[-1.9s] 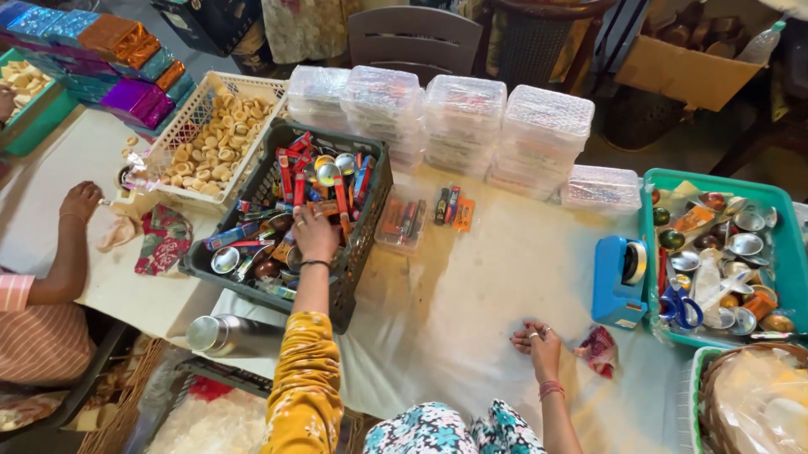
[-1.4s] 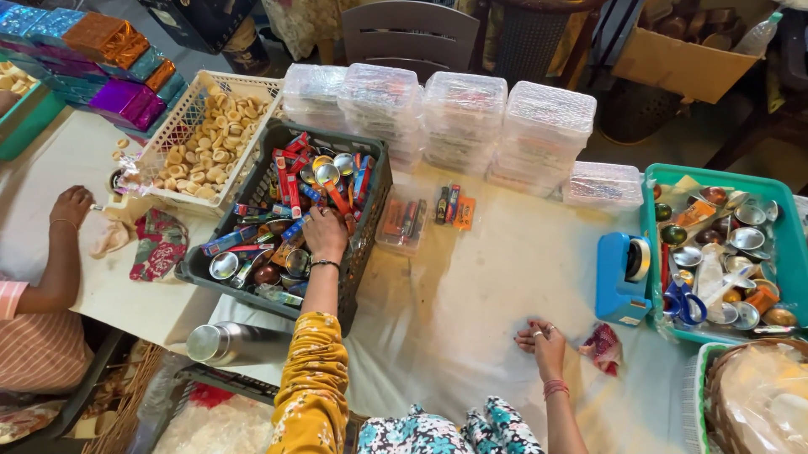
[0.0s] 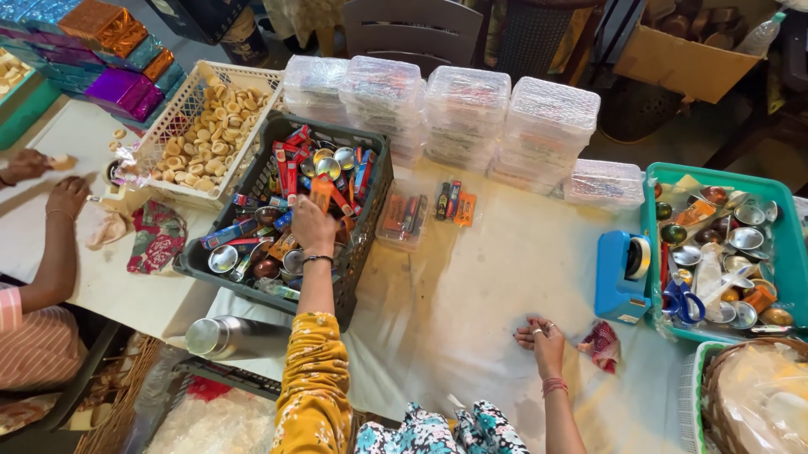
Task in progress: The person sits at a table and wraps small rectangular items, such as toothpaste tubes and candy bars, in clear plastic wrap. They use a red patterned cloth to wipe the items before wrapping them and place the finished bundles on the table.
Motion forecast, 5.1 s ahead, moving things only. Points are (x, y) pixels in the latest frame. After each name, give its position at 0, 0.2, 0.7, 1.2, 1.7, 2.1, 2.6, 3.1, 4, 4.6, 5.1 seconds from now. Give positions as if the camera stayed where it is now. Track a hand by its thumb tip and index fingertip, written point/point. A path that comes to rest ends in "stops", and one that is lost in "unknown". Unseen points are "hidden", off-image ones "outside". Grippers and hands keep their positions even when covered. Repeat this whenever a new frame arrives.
red patterned cloth: (601, 344) (601, 344) (601, 344) (601, 344) (601, 344) (599, 337) (498, 274) (493, 273) (505, 299) (517, 300) (503, 298)
small orange packet: (321, 193) (312, 199) (304, 195) (463, 278) (476, 298) (476, 310) hidden hidden (486, 319) (499, 328) (466, 290)
small dark green bottle: hidden hidden hidden (434, 348) (446, 335) (455, 325) (455, 325) (455, 325) (455, 325) (455, 325) hidden
small blue toothpaste box: hidden hidden hidden (505, 271) (491, 295) (475, 307) stops
left hand: (335, 222)/(310, 212) (310, 215)/(294, 198) (295, 212)/(284, 206) (446, 292)/(460, 275) (464, 312)/(460, 288) (484, 334)/(475, 300) (478, 271)/(504, 270) (456, 286)/(491, 285) (486, 295)/(489, 293) (500, 315)/(511, 313) (470, 293)/(467, 284)
right hand: (533, 321)/(528, 319) (532, 321)/(527, 318) (532, 323)/(527, 319) (530, 324)/(525, 321) (533, 322)/(528, 318) (589, 342)/(609, 332) (489, 301)/(493, 278) (490, 297)/(494, 273) (510, 307)/(507, 294) (515, 297)/(512, 295) (516, 295)/(503, 291)

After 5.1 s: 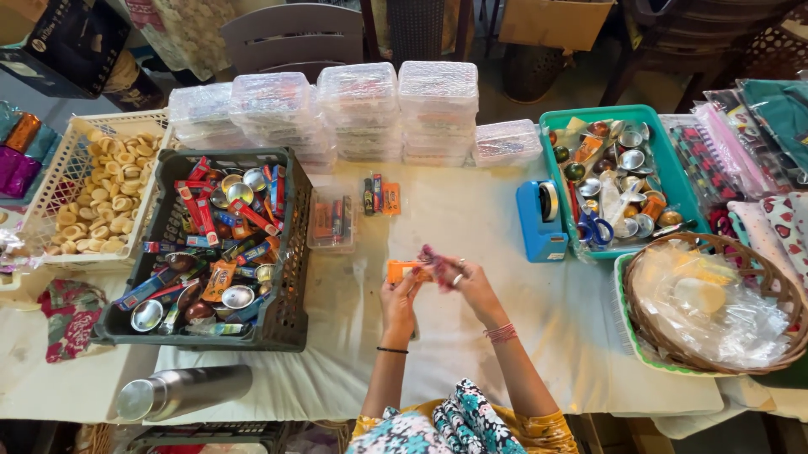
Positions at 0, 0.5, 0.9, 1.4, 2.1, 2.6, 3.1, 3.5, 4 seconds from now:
red patterned cloth: (439, 267) (450, 266) (434, 261) (436, 267) (423, 273) (425, 270) (401, 283) (402, 278) (412, 275)
small orange packet: (407, 271) (428, 280) (420, 292) (424, 284) (413, 280) (405, 270) (409, 269) (406, 266) (447, 278)
left hand: (411, 273)/(408, 265) (432, 281)/(427, 270) (417, 272)/(426, 262) (417, 277)/(422, 266) (395, 271)/(424, 265) (372, 269)/(409, 247) (367, 274)/(404, 250) (362, 269)/(404, 245) (391, 268)/(433, 252)
right hand: (451, 261)/(439, 261) (447, 263)/(445, 262) (453, 264)/(447, 252) (442, 266)/(436, 259) (430, 280)/(426, 262) (440, 293)/(431, 269) (422, 305)/(404, 287) (428, 301)/(409, 280) (430, 299)/(410, 279)

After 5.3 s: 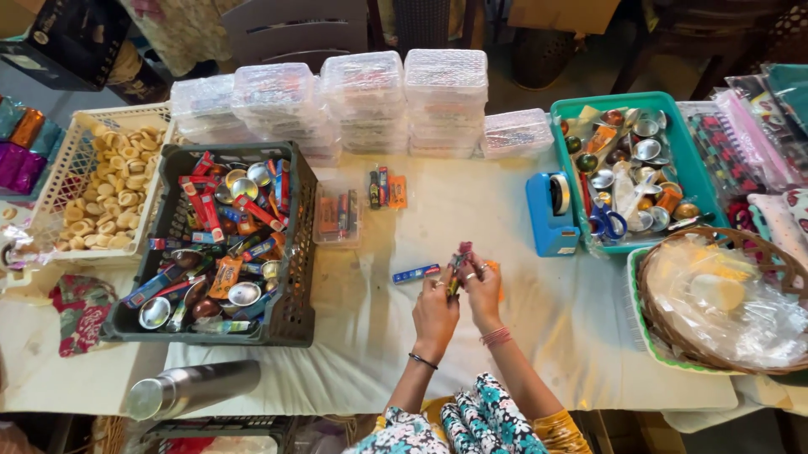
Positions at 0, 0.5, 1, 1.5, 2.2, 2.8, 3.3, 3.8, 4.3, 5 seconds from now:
red patterned cloth: (467, 259) (467, 264) (476, 265) (473, 259) (463, 275) (479, 266) (438, 292) (489, 264) (472, 266) (489, 274)
small dark green bottle: (453, 280) (453, 285) (464, 288) (464, 286) (454, 254) (472, 281) (426, 260) (468, 283) (476, 260) (480, 284)
left hand: (454, 297)/(449, 266) (457, 290)/(449, 271) (459, 291)/(456, 280) (460, 299)/(454, 297) (455, 265)/(462, 285) (469, 291)/(467, 314) (420, 271)/(421, 280) (467, 294)/(466, 291) (460, 280)/(465, 289) (475, 295)/(473, 298)
right hand: (464, 264)/(462, 252) (470, 259)/(466, 250) (487, 255)/(475, 259) (484, 264)/(468, 263) (473, 267)/(466, 275) (487, 261)/(466, 262) (441, 284)/(438, 281) (499, 255)/(477, 257) (486, 258)/(467, 259) (502, 251)/(488, 248)

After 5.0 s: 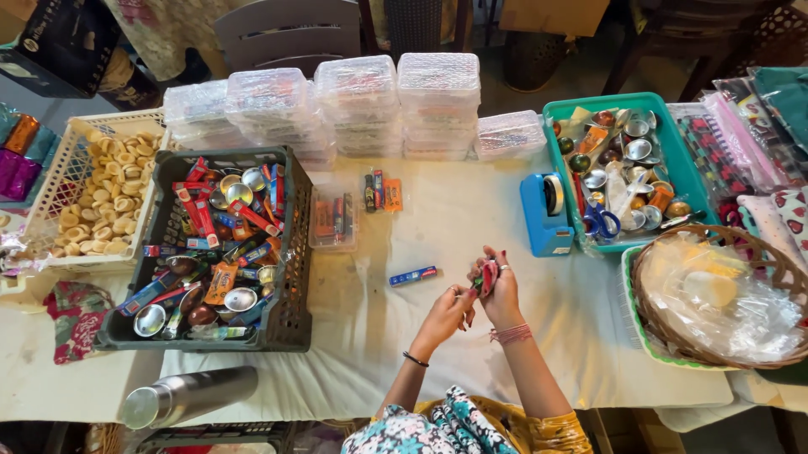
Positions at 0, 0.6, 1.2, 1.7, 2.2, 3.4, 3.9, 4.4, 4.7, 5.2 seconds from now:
red patterned cloth: (486, 274) (448, 294) (488, 287) (479, 257) (469, 300) (466, 272) (441, 278) (466, 249) (436, 262) (443, 248)
small dark green bottle: (477, 284) (463, 255) (473, 281) hidden hidden (471, 291) stops
small blue toothpaste box: (413, 275) (413, 275) (423, 281) (477, 279) (464, 274) (444, 268) (424, 258) (414, 249) (442, 248) (449, 277)
left hand: (473, 295)/(471, 298) (446, 285)/(450, 303) (417, 298)/(410, 294) (478, 306)/(471, 296) (460, 295)/(464, 288) (437, 280)/(443, 272) (425, 273)/(432, 265) (422, 265)/(424, 261) (445, 276)/(434, 271) (453, 287)/(442, 268)
right hand: (499, 251)/(486, 249) (456, 270)/(450, 264) (493, 275)/(496, 254) (472, 259)/(476, 232) (468, 267)/(470, 247) (472, 254)/(473, 242) (457, 261)/(462, 246) (480, 239)/(478, 244) (441, 250)/(442, 243) (455, 241)/(453, 234)

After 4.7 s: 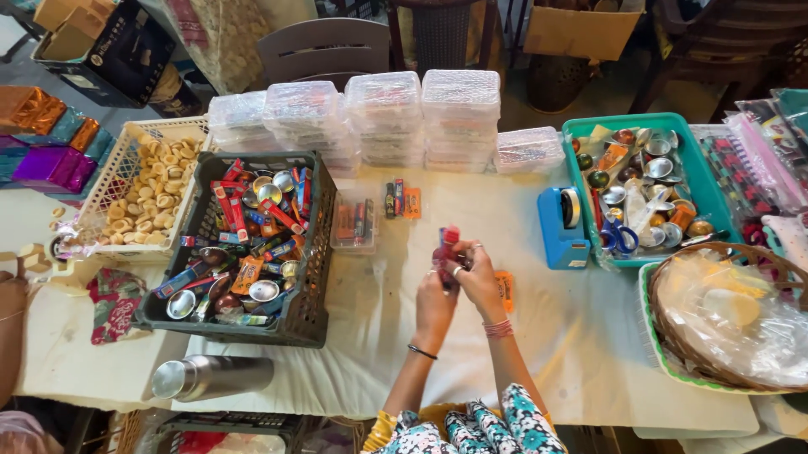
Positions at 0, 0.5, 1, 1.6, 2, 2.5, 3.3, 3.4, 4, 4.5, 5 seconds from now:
red patterned cloth: (447, 264) (455, 252) (450, 263) (441, 277) (512, 256) (572, 278) (519, 292) (527, 292) stops
small blue toothpaste box: (449, 245) (457, 274) (465, 245) (438, 243) (455, 279) stops
left hand: (456, 281)/(445, 276) (464, 291)/(453, 272) (449, 271)/(437, 272) (449, 285)/(421, 269) (415, 272)/(397, 261) (285, 248)/(270, 244) (441, 315)/(422, 292) (455, 335)/(435, 305) stops
right hand: (453, 256)/(455, 249) (468, 248)/(467, 241) (480, 243)/(462, 241) (451, 263)/(442, 255) (514, 260)/(510, 263) (585, 276)/(586, 260) (515, 280)/(521, 274) (536, 282)/(546, 278) (650, 282)/(657, 278) (649, 280)/(666, 275) (632, 269)/(650, 264)

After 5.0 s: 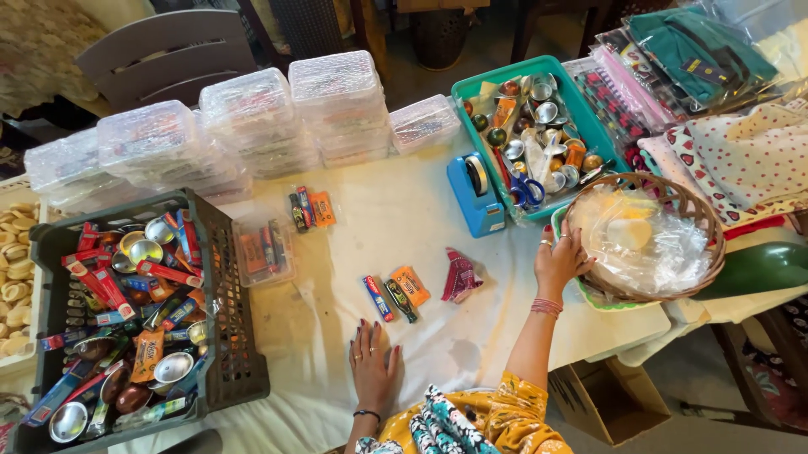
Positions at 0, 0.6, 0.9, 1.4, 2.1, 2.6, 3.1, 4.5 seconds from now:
small dark green bottle: (400, 300) (400, 300) (400, 300) (400, 300) (399, 260) (399, 274) (387, 296) (337, 329)
clear plastic bag: hidden (607, 228) (474, 208) (318, 263) (347, 287) (354, 293) (362, 297) (335, 296)
left hand: (396, 348)/(375, 323) (396, 346)/(376, 322) (405, 323)/(389, 305) (320, 276)/(319, 264) (362, 294)/(351, 292) (366, 295)/(348, 288) (377, 302)/(375, 287) (340, 295)/(339, 284)
right hand: (547, 231)/(561, 222) (586, 227)/(595, 218) (510, 227)/(515, 206) (405, 256)/(404, 248) (407, 260)/(406, 245) (424, 267)/(413, 254) (405, 283)/(398, 262) (389, 290)/(393, 283)

